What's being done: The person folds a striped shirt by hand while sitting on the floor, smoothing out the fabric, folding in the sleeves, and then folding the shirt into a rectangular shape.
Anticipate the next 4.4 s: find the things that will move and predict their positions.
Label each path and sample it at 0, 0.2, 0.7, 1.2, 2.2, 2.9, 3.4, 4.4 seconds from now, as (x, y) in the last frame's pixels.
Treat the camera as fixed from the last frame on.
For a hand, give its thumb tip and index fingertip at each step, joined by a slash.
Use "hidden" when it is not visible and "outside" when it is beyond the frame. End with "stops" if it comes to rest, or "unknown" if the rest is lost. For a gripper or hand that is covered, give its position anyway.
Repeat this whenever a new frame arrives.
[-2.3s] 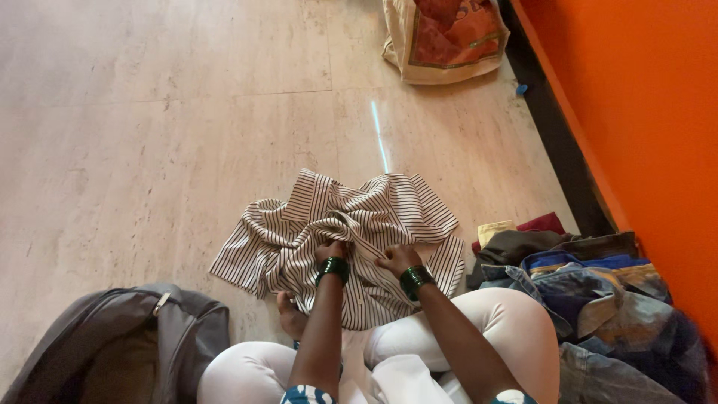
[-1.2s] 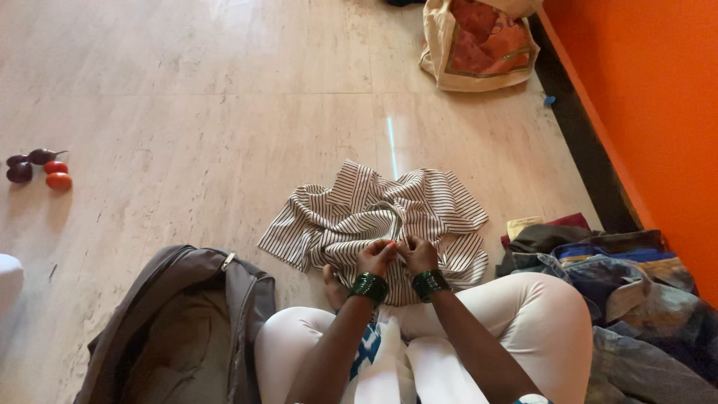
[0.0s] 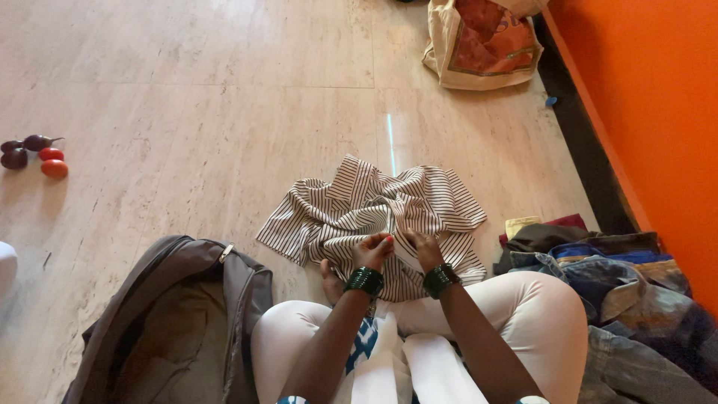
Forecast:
left hand: (387, 238)/(387, 236) (391, 240)/(391, 237) (394, 239)/(392, 240) (390, 238)/(389, 236) (377, 233)/(375, 228) (371, 249)/(375, 238) (377, 258)/(373, 246) (374, 249)/(373, 248)
right hand: (408, 231)/(402, 232) (405, 240)/(401, 239) (392, 244)/(397, 243) (394, 242)/(397, 240) (398, 223)/(392, 224) (392, 269)/(393, 247) (414, 237)/(417, 234) (424, 257)/(430, 249)

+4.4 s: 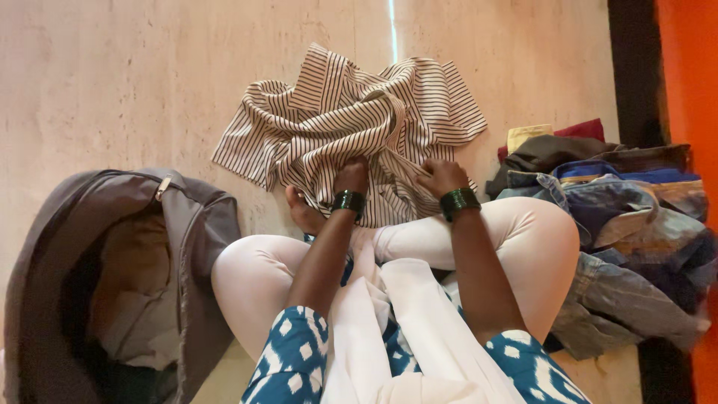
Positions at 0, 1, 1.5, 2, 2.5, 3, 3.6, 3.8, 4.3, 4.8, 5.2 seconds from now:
white shirt with dark stripes: (359, 129) (353, 145) stops
left hand: (361, 166)/(360, 166) (382, 191)/(382, 189) (378, 187)/(379, 186) (378, 185)/(378, 184) (378, 184)/(378, 182) (375, 181)/(376, 179) (372, 182)/(372, 178) (372, 184)/(371, 181) (375, 183)/(374, 181) (375, 176)/(360, 167) (377, 177)/(360, 172)
right hand: (415, 178)/(422, 169) (387, 193)/(395, 187) (386, 186)/(394, 184) (387, 187)/(392, 182) (383, 180)/(389, 174) (382, 181)/(389, 176) (385, 186)/(386, 179) (382, 186)/(383, 180) (375, 189)/(380, 185) (384, 177)/(386, 175) (392, 174)/(388, 173)

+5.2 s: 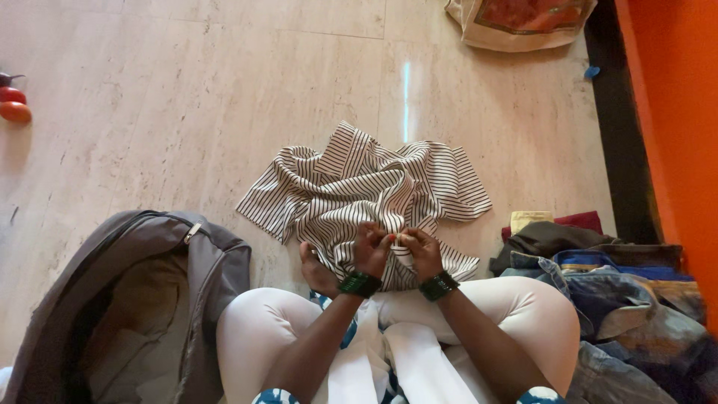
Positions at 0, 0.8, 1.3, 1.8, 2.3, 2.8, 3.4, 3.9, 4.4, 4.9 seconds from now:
white shirt with dark stripes: (370, 202) (371, 197) (372, 201) (381, 198) (386, 198) (379, 194) stops
left hand: (392, 236)/(377, 230) (372, 245)/(373, 228) (401, 242)/(394, 234) (397, 251)/(389, 235) (343, 221)/(349, 209) (341, 217)/(349, 212) (391, 243)/(388, 227) (398, 249)/(393, 242) (394, 242)/(391, 237) (398, 247)/(397, 242)
right hand: (406, 235)/(402, 234) (432, 205)/(436, 217) (427, 242)/(435, 240) (445, 224)/(437, 215) (438, 252)/(437, 246) (408, 233)/(412, 226) (414, 239)/(411, 229) (419, 237)/(428, 232) (407, 246)/(417, 243) (406, 245)/(417, 241)

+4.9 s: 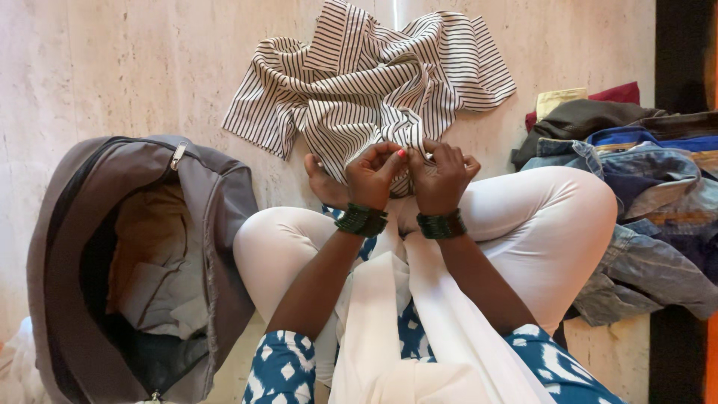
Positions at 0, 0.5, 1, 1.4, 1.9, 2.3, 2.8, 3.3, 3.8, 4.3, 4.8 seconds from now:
white shirt with dark stripes: (372, 90) (375, 88) (374, 87) (377, 89) (377, 89) (374, 91) (373, 91) (371, 93) (372, 95) (376, 102) (380, 106)
left hand: (399, 154)/(399, 147) (401, 153)/(399, 146) (405, 157)/(406, 151) (406, 157)/(406, 152) (409, 160)/(410, 156) (401, 155)/(402, 151) (408, 157)/(408, 152) (413, 159)/(412, 157) (407, 153)/(395, 137) (376, 135)/(373, 103) (310, 121)/(282, 102)
right hand: (409, 152)/(422, 145) (418, 156)/(418, 150) (425, 161)/(421, 153) (416, 163)/(416, 158) (414, 165)/(421, 160) (417, 166)/(414, 157) (423, 156)/(427, 154) (420, 163)/(427, 158) (421, 151)/(419, 153) (388, 167)/(427, 121) (460, 170)/(465, 157)

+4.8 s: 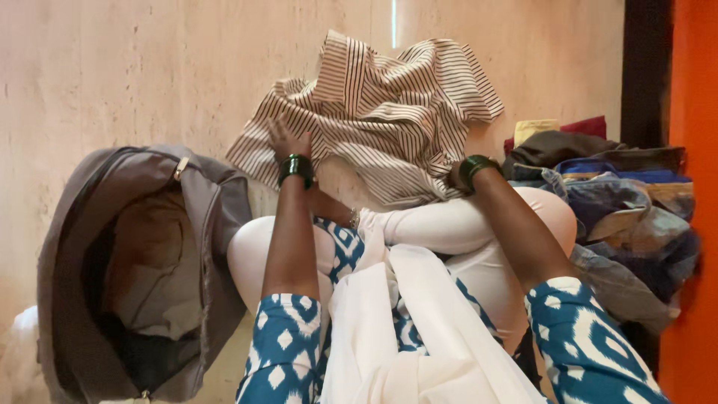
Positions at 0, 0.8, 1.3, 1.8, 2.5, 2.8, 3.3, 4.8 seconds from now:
white shirt with dark stripes: (376, 121) (388, 146) (529, 6) (374, 88) (382, 129) (374, 139) (371, 137) (370, 114)
left hand: (310, 132)/(285, 113) (351, 148)/(332, 132) (456, 49)/(454, 35) (244, 131)/(235, 129) (323, 148)/(319, 137) (262, 144)/(248, 135) (287, 82)/(262, 64) (304, 110)/(278, 93)
right hand: (448, 184)/(454, 171) (380, 142)/(381, 122) (530, 49)/(592, 23) (350, 163)/(348, 155) (422, 179)/(431, 183) (436, 113)/(442, 115) (484, 99)/(502, 87) (387, 104)/(397, 80)

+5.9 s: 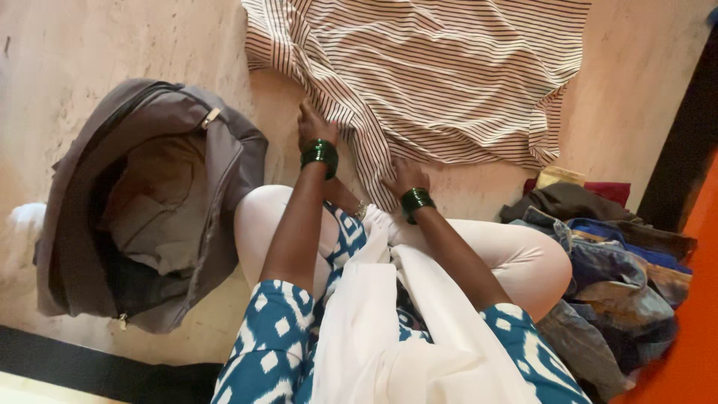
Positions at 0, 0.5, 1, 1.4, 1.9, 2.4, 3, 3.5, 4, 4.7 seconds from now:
white shirt with dark stripes: (426, 65) (423, 72) (410, 73) (408, 84) (411, 74) (411, 72) (412, 69) (398, 75) (400, 74) (404, 78)
left hand: (333, 122)/(306, 104) (286, 88)/(279, 84) (294, 63)/(263, 66) (271, 74)/(239, 87) (284, 124)/(252, 100) (285, 128)/(237, 98) (415, 173)/(423, 163) (428, 175)/(434, 174) (430, 178)/(432, 175) (439, 188)/(449, 160)
right hand: (381, 175)/(393, 166) (375, 178)/(370, 170) (351, 219)/(343, 209) (508, 166)/(531, 165) (543, 152)/(552, 157) (550, 149)/(562, 146) (544, 111)/(554, 110) (558, 73)/(562, 79) (427, 94)/(446, 68) (454, 68)/(474, 48)

